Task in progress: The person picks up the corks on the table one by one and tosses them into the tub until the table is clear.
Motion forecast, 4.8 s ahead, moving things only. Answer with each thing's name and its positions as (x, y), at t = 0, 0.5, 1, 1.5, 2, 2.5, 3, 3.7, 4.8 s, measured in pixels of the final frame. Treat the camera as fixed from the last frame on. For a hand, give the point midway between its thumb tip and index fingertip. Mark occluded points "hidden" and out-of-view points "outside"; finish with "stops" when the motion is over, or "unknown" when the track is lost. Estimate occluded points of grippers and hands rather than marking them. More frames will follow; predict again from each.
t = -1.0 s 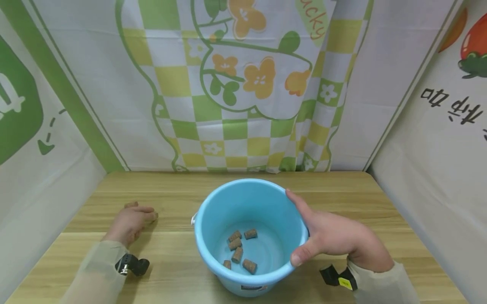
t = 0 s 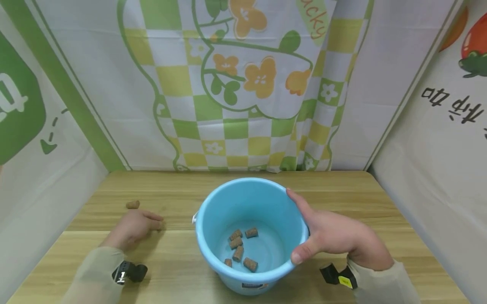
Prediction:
brown cork: (159, 225) (162, 222) (172, 208) (179, 200) (187, 199) (194, 191) (203, 192) (212, 192) (270, 244)
left hand: (159, 220) (163, 216) (172, 205) (177, 199) (183, 196) (190, 190) (198, 190) (209, 192) (210, 192)

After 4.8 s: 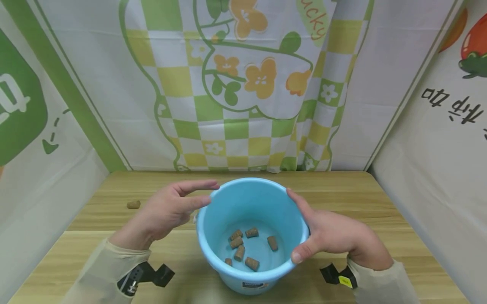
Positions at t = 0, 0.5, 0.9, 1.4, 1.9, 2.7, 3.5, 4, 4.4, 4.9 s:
brown cork: (134, 204) (134, 204) (134, 204) (134, 204) (134, 204) (134, 204) (134, 204) (143, 205) (142, 209) (139, 214)
left hand: (210, 192) (199, 188) (185, 188) (154, 187) (133, 188) (117, 198) (133, 196) (143, 201) (144, 208) (136, 208)

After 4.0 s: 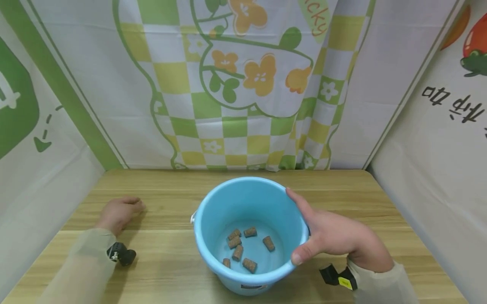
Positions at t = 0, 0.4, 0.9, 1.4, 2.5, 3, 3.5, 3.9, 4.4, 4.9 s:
brown cork: (139, 205) (137, 209) (134, 215) (146, 215) (170, 194) (179, 190) (190, 191) (200, 194) (209, 198) (215, 202)
left hand: (139, 201) (141, 207) (132, 207) (144, 209) (168, 190) (178, 187) (190, 188) (199, 190) (207, 196) (213, 199)

